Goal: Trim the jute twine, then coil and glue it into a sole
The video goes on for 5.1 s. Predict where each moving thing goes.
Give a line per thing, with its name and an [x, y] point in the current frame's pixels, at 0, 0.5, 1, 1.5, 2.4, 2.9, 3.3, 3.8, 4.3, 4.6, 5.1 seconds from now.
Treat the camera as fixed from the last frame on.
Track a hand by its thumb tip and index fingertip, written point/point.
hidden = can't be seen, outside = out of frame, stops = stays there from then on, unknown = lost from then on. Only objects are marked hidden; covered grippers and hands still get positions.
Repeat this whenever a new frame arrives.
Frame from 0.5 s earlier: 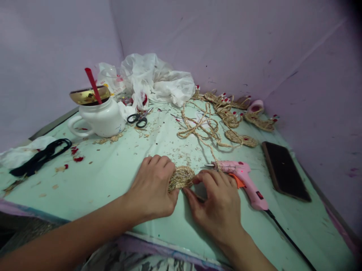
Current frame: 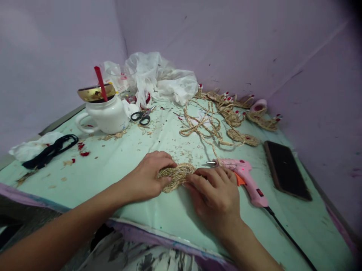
coiled jute twine sole: [175, 177] [178, 175] [179, 174] [183, 172] [181, 172] [186, 172] [187, 172] [186, 172] [186, 172] [186, 172] [178, 175]
left hand: [171, 179]/[178, 171] [173, 183]/[177, 173] [175, 184]/[176, 175] [178, 182]/[177, 177] [176, 181]/[176, 176] [176, 180]/[177, 175] [184, 179]/[179, 174] [183, 179]/[178, 173] [184, 179]/[179, 177] [184, 180]/[179, 175] [179, 142]/[180, 145]
right hand: [188, 181]/[185, 180] [190, 184]/[198, 192] [190, 183]/[199, 196] [192, 182]/[200, 194] [196, 179]/[191, 178] unknown

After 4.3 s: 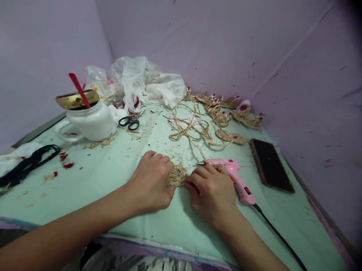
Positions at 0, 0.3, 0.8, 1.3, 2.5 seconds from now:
coiled jute twine sole: [175, 176] [175, 177] [166, 181] [166, 181] [174, 177]
left hand: [174, 184]/[169, 182] [175, 184]/[169, 180] [166, 147]/[168, 150] [158, 139]/[169, 136] [166, 181]/[166, 174]
right hand: [189, 181]/[187, 186] [196, 185]/[190, 185] [210, 165]/[217, 188] [174, 153]/[169, 153] [224, 144]/[222, 141]

